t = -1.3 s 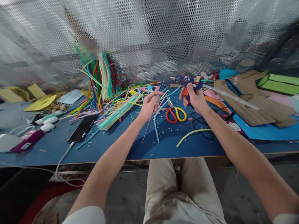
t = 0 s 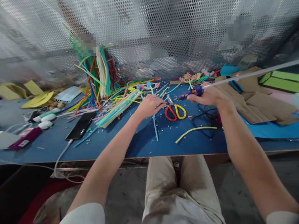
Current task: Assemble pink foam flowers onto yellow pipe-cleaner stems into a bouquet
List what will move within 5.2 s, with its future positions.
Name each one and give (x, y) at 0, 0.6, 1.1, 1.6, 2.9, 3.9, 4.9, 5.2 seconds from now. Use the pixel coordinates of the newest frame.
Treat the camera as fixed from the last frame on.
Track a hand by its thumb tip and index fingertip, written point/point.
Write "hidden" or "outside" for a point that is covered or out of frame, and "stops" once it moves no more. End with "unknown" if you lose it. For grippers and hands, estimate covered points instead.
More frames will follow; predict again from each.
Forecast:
blue hot glue gun: (195, 92) (190, 97) (189, 97) (190, 97) (191, 96) (190, 94) (200, 100) (200, 100)
thin dark wire stem: (163, 105) (165, 107) (164, 107) (165, 107) (165, 106) (153, 93) (149, 92) (148, 91)
left hand: (165, 106)/(165, 106) (166, 108)/(166, 107) (166, 108)/(166, 108) (166, 108)/(166, 108) (166, 108)/(165, 108) (155, 94)/(155, 95) (151, 92)/(152, 93) (150, 91)/(151, 91)
right hand: (186, 99)/(196, 101) (181, 104)/(191, 109) (181, 104)/(192, 109) (180, 104)/(192, 109) (181, 103)/(193, 108) (193, 99)/(196, 92) (155, 128)/(155, 129) (158, 119)/(151, 124)

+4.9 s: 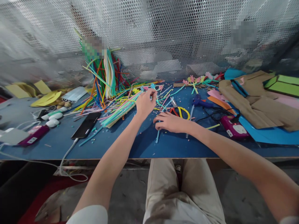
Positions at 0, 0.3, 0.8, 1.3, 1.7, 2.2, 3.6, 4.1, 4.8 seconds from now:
light blue pipe cleaner: (159, 128) (157, 122) (196, 102) (190, 106) (182, 110) (181, 109) (182, 109) (183, 107) (181, 103)
thin dark wire stem: (154, 94) (153, 93) (155, 92) (160, 92) (165, 95) (165, 94) (167, 95) (168, 95) (170, 96)
left hand: (156, 93)/(156, 94) (155, 93)/(156, 93) (157, 91)/(157, 91) (159, 92)/(160, 90) (166, 94)/(167, 88) (166, 95)/(170, 88) (165, 95)/(170, 92) (167, 97)/(170, 93) (166, 99)/(171, 97)
right hand: (159, 129)/(159, 130) (162, 120)/(155, 125) (205, 76)/(200, 79) (181, 90)/(180, 93) (175, 96)/(173, 96) (176, 96)/(174, 96) (175, 95)/(173, 98) (174, 99)/(172, 103) (176, 99)/(172, 99)

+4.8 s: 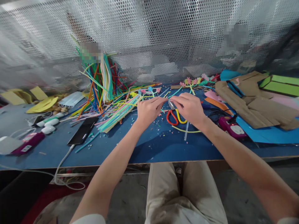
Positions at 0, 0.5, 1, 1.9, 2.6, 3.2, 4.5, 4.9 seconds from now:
light blue pipe cleaner: (178, 106) (190, 111) (169, 109) (169, 106) (184, 88) (169, 103) (173, 101) (171, 101)
thin dark wire stem: (166, 99) (158, 94) (161, 96) (160, 97) (168, 111) (160, 98) (165, 102) (163, 100)
left hand: (163, 102)/(168, 100) (157, 95)/(159, 95) (161, 96)/(161, 97) (161, 99)/(161, 98) (170, 112)/(171, 112) (159, 97)/(160, 97) (163, 104)/(166, 104) (163, 101)/(163, 101)
right hand: (172, 102)/(169, 102) (196, 82)/(192, 84) (168, 109)/(169, 111) (169, 108)/(168, 109) (178, 98)/(176, 98) (170, 107)/(168, 110) (176, 100)/(174, 101) (171, 102)/(170, 104)

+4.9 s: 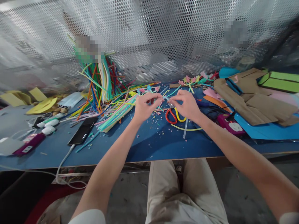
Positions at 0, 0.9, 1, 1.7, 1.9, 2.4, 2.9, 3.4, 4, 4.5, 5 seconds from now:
light blue pipe cleaner: (169, 100) (169, 100) (167, 102) (171, 98) (168, 101) (172, 98) (177, 105) (171, 99) (174, 102) (172, 97) (173, 99)
left hand: (161, 99)/(161, 100) (161, 99)/(163, 99) (158, 97)/(160, 98) (163, 99)/(164, 101) (160, 97)/(161, 100) (164, 103)/(166, 104) (160, 98)/(161, 99) (162, 103)/(165, 105) (159, 99)/(161, 100) (164, 102)/(165, 104) (160, 101)/(163, 101)
right hand: (169, 100)/(169, 103) (170, 101)/(170, 103) (167, 105)/(168, 108) (172, 99)/(171, 100) (168, 104)/(169, 106) (175, 97)/(173, 99) (167, 106)/(167, 108) (173, 97)/(172, 98) (169, 105)/(169, 105) (174, 98)/(172, 100) (174, 100)/(172, 100)

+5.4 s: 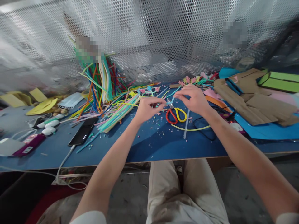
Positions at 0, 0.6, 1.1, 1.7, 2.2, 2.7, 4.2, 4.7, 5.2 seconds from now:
light blue pipe cleaner: (174, 98) (177, 99) (175, 102) (173, 97) (178, 103) (174, 97) (183, 91) (179, 98) (173, 103)
thin dark wire stem: (164, 103) (161, 99) (161, 98) (163, 102) (160, 99) (163, 102) (155, 95) (160, 102) (163, 101)
left hand: (165, 104)/(166, 106) (160, 101)/(162, 101) (160, 99)/(161, 100) (161, 102)/(164, 103) (159, 100)/(161, 99) (163, 103)/(165, 104) (157, 94)/(155, 95) (162, 100)/(161, 101) (164, 100)/(166, 100)
right hand: (176, 97)/(174, 99) (174, 101)/(171, 101) (169, 104)/(168, 106) (175, 96)/(173, 98) (169, 105)/(170, 107) (176, 95)/(173, 97) (177, 98)/(173, 98) (171, 106)/(167, 107) (174, 100)/(171, 99)

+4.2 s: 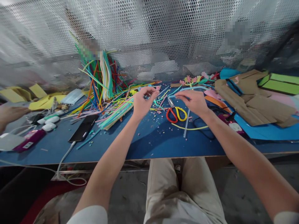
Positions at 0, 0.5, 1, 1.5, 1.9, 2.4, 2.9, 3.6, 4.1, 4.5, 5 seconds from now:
light blue pipe cleaner: (184, 90) (180, 97) (174, 102) (174, 104) (174, 105) (175, 105) (175, 106) (176, 104) (184, 104) (180, 97) (181, 90)
thin dark wire stem: (156, 94) (161, 100) (164, 100) (169, 101) (170, 101) (170, 102) (169, 103) (166, 104) (166, 108) (165, 106) (165, 103)
left hand: (158, 93)/(156, 93) (163, 99)/(162, 100) (166, 98)/(168, 99) (170, 102)/(173, 100) (171, 104)/(175, 100) (171, 105)/(176, 98) (169, 103)/(173, 100) (169, 102)/(167, 105) (167, 109)/(167, 108) (165, 107)/(166, 107) (166, 103)/(166, 103)
right hand: (178, 97)/(174, 97) (172, 105)/(168, 105) (175, 99)/(172, 98) (175, 99)/(172, 98) (176, 99)/(173, 99) (177, 99)/(175, 98) (176, 101)/(174, 101) (179, 101)/(178, 103) (173, 111)/(170, 114) (174, 104)/(171, 105) (172, 102)/(172, 101)

